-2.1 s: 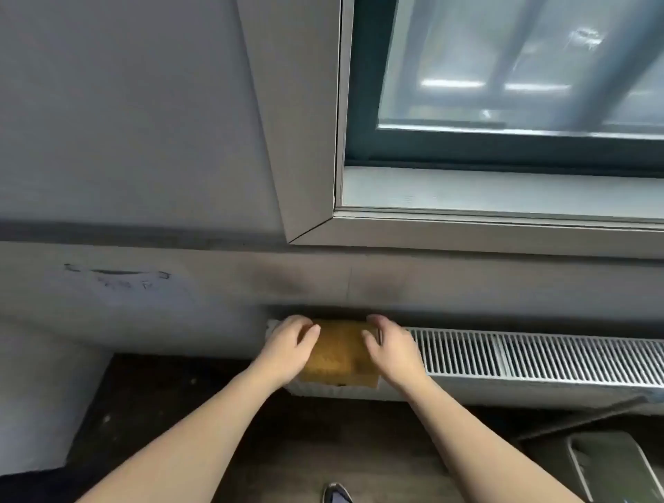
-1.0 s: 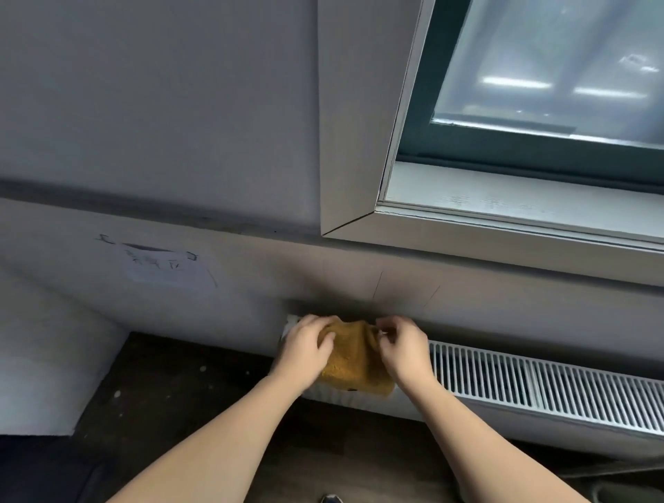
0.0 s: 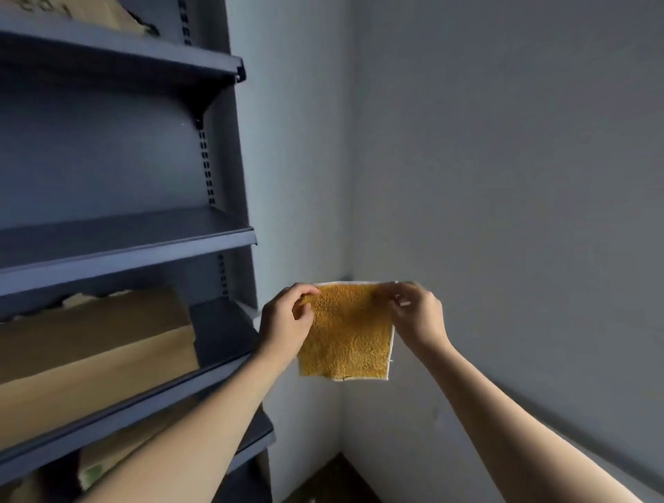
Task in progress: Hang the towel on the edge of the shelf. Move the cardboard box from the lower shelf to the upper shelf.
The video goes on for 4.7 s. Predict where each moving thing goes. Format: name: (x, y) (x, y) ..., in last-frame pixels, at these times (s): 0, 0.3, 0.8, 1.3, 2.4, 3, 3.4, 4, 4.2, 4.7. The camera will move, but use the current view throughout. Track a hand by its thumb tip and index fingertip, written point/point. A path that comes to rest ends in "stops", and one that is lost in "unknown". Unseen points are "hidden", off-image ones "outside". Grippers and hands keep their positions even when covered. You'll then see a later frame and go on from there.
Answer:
yellow towel: (347, 331) (256, 299) (222, 241) (224, 249) stops
plain brown lidded shoebox: (93, 363) (93, 363) (93, 363) (93, 363) (93, 363) (72, 350) (88, 342) (40, 380) outside outside
left hand: (306, 309)/(318, 296) (213, 273)/(218, 256) (179, 212)/(186, 207) (174, 217)/(180, 223) (70, 313)/(61, 322) (22, 384)/outside (31, 380)/outside outside outside outside
right hand: (391, 306)/(377, 295) (298, 256)/(287, 246) (248, 207)/(244, 193) (226, 219)/(235, 229) (77, 309)/(108, 311) (132, 348)/(162, 311) (148, 338)/(179, 299) (122, 363)/(168, 331) (96, 392)/(153, 357) outside/(40, 365)

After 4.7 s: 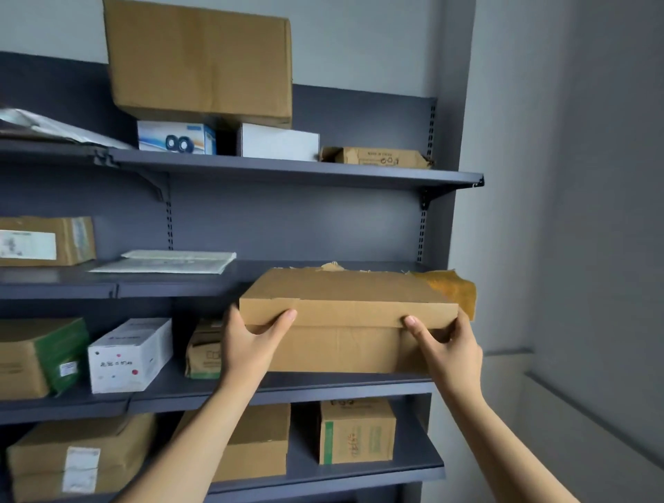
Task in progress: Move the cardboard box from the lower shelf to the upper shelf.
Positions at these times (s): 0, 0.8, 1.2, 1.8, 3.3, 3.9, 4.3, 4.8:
plain brown lidded shoebox: (349, 319) (359, 228) (348, 244) (343, 257) (354, 256) stops
worn cardboard box with green stripe: (205, 349) (205, 349) (205, 349) (205, 349) (205, 349) (205, 349) (228, 342) (206, 350)
left hand: (292, 315)/(262, 305) (319, 207)/(292, 204) (317, 227)/(298, 223) (315, 247)/(295, 244) (200, 305)/(194, 293) (213, 341)/(192, 322) (216, 353)/(200, 327) (192, 360)/(172, 332)
right hand: (407, 318)/(430, 320) (410, 210)/(431, 217) (391, 227)/(411, 229) (380, 244)/(398, 247) (207, 301)/(239, 280) (229, 346)/(259, 318) (232, 353)/(261, 324) (210, 360)/(235, 333)

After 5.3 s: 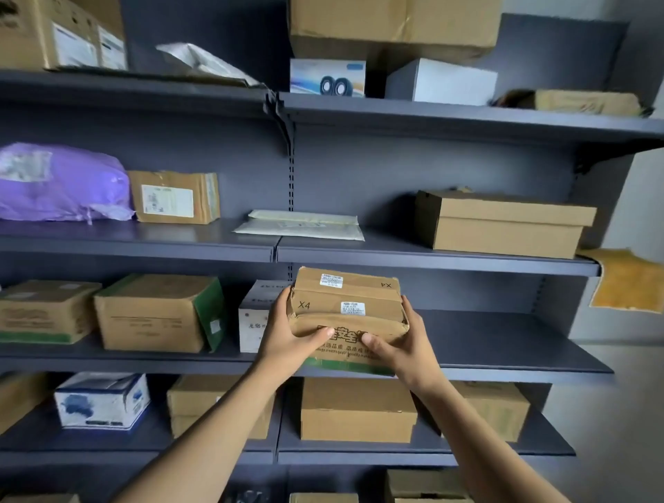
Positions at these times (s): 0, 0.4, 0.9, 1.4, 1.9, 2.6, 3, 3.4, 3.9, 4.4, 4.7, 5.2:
worn cardboard box with green stripe: (348, 319) (363, 259) (370, 204) (367, 216) stops
white box with colored dots: (258, 316) (258, 316) (258, 316) (258, 316) (258, 316) (258, 316) (258, 316) (258, 316) (270, 313) (270, 311) (257, 312) (198, 341)
left hand: (334, 332)/(298, 286) (346, 272)/(320, 230) (364, 206)/(336, 178) (358, 218)/(333, 192) (356, 223)/(326, 195) (286, 230)/(263, 205) (228, 275)/(211, 256) (246, 303)/(233, 280) (264, 320)/(254, 283) (265, 312)/(256, 284) (251, 316)/(249, 287) (186, 333)/(186, 307)
right hand: (360, 334)/(384, 297) (383, 274)/(412, 238) (389, 203)/(404, 180) (386, 220)/(412, 196) (385, 222)/(419, 201) (327, 235)/(370, 213) (246, 275)/(286, 249) (258, 304)/(285, 280) (266, 321)/(281, 284) (264, 313)/(277, 284) (246, 306)/(265, 284) (173, 327)/(202, 300)

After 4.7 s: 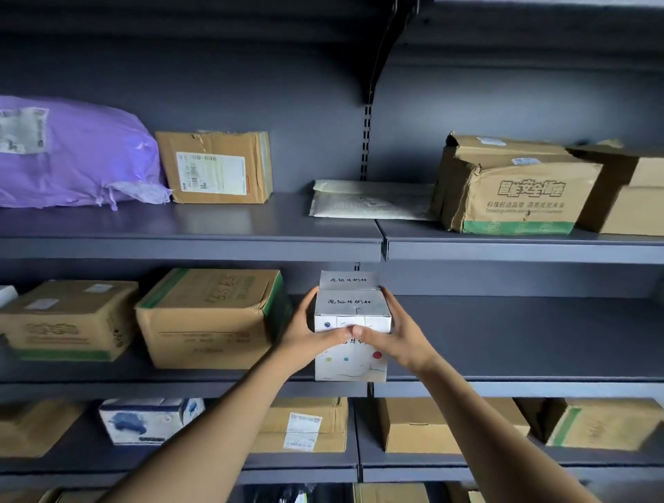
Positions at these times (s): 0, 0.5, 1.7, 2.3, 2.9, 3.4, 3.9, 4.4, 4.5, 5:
white box with colored dots: (351, 326) (328, 386) (350, 172) (351, 186) stops
left hand: (354, 339)/(340, 294) (316, 412)/(298, 358) (349, 145)/(339, 132) (348, 174)/(338, 153) (336, 179)/(329, 157) (327, 173)/(318, 153) (304, 199)/(290, 169) (177, 282)/(170, 256) (153, 299)/(141, 275) (148, 310)/(134, 285)
right hand: (350, 327)/(363, 289) (306, 414)/(332, 352) (351, 135)/(361, 114) (353, 174)/(365, 149) (354, 171)/(364, 152) (371, 157)/(396, 142) (377, 196)/(415, 173) (177, 290)/(226, 248) (140, 312)/(194, 268) (191, 318)/(252, 286)

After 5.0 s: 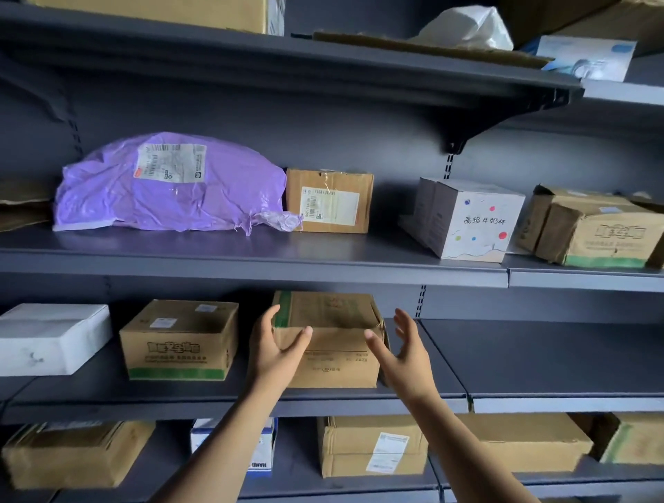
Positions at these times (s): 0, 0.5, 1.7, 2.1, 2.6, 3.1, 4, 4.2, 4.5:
brown carton with green side flap: (328, 339) (327, 334) (281, 380) (310, 272) (337, 214) (337, 217) (340, 214) (346, 212) (346, 212)
left hand: (311, 327)/(282, 305) (304, 336)/(277, 308) (205, 354)/(169, 285) (222, 219)/(175, 158) (287, 163)/(258, 129) (301, 175)/(276, 156) (293, 200)/(257, 173) (269, 206)/(241, 177) (185, 216)/(170, 187)
right hand: (367, 334)/(393, 307) (355, 324)/(374, 301) (343, 357)/(390, 318) (370, 238)/(436, 198) (386, 176)/(431, 148) (376, 184)/(404, 167) (365, 203)/(414, 189) (345, 205)/(407, 184) (228, 211)/(308, 184)

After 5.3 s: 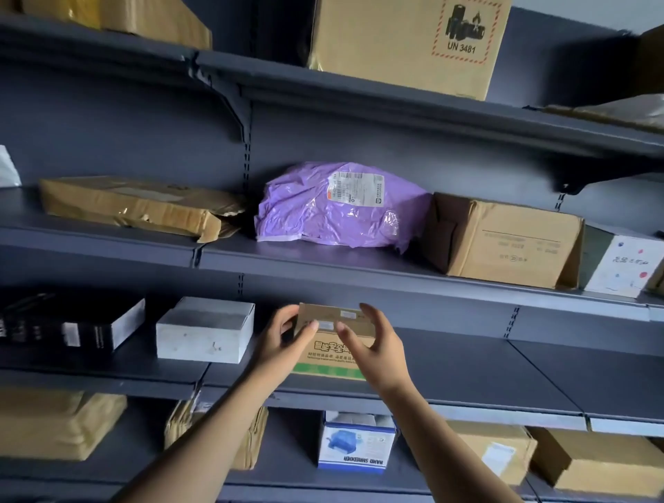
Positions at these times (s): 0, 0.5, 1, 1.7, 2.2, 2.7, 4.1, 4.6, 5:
small cardboard box with green stripe: (334, 342) (334, 342) (330, 347) (314, 385) (343, 265) (356, 235) (353, 230) stops
left hand: (322, 321)/(307, 308) (322, 334)/(296, 306) (327, 343)/(301, 309) (294, 394)/(272, 375) (312, 260)/(291, 235) (336, 222)/(326, 209) (316, 227)/(288, 201) (183, 234)/(177, 203) (98, 286)/(98, 263)
right hand: (338, 324)/(357, 304) (347, 333)/(366, 313) (345, 344)/(363, 320) (325, 399)/(346, 365) (367, 257)/(396, 232) (379, 220)/(398, 211) (377, 226)/(422, 206) (214, 234)/(284, 201) (102, 290)/(175, 250)

